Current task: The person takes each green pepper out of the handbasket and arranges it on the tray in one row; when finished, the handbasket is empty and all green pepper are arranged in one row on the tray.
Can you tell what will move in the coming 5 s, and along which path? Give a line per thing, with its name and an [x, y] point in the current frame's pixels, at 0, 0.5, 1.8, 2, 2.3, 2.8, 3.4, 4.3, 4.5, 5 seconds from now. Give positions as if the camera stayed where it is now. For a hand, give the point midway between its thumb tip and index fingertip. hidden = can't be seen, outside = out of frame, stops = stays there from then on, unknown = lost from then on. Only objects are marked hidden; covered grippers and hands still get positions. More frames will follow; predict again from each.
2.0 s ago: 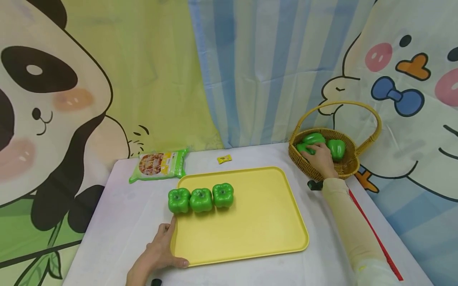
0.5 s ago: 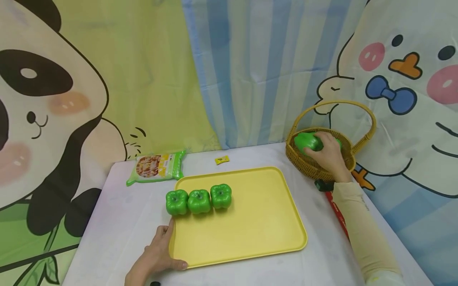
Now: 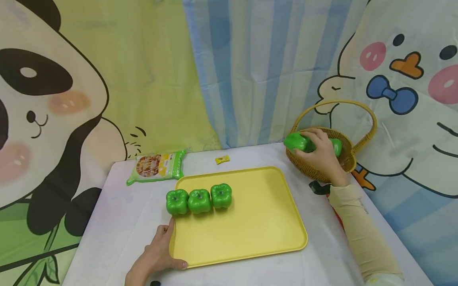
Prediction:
green bell pepper: [297, 143] [280, 155] [249, 187] [248, 187] [246, 188] [243, 190] stops
right hand: [297, 143] [276, 154] [239, 189] [238, 188] [236, 190] [234, 191] stops

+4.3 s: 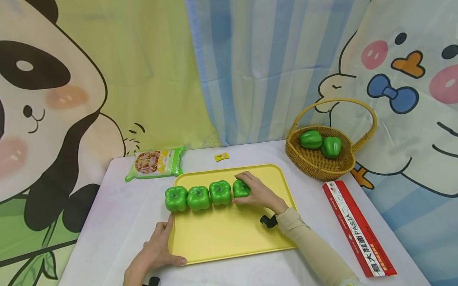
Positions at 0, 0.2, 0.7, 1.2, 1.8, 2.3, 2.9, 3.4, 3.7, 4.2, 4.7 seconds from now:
right hand: [232, 190] [232, 190] [231, 190] [235, 187] [268, 158] [300, 137] [326, 135] [332, 136] stops

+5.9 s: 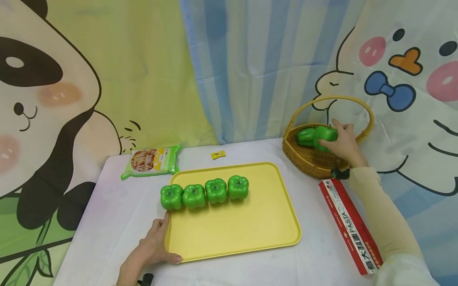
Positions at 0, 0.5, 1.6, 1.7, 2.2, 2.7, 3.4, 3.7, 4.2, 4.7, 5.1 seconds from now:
green bell pepper: [325, 139] [311, 141] [273, 169] [271, 171] [263, 182] [259, 185] stops
right hand: [325, 128] [312, 135] [274, 169] [272, 172] [264, 183] [260, 187] [258, 186] [258, 185] [266, 183] [280, 160] [295, 139]

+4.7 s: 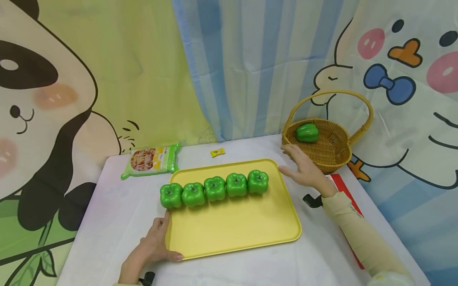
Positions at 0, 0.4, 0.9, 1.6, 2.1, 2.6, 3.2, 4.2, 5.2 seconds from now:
right hand: [279, 157] [293, 135] [297, 128] [301, 120] [304, 118] [307, 122] [306, 127] [312, 128] [311, 127]

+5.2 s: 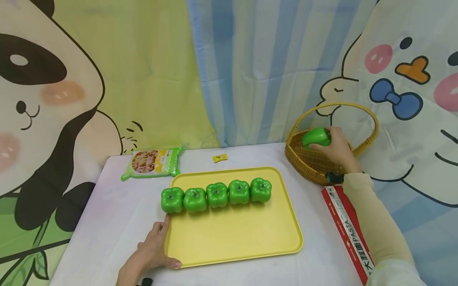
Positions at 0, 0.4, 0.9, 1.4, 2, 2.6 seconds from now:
green bell pepper: [316, 139] [308, 150] [293, 172] [285, 183] [281, 186] [281, 187]
right hand: [317, 136] [307, 149] [289, 173] [280, 183] [276, 188] [276, 187]

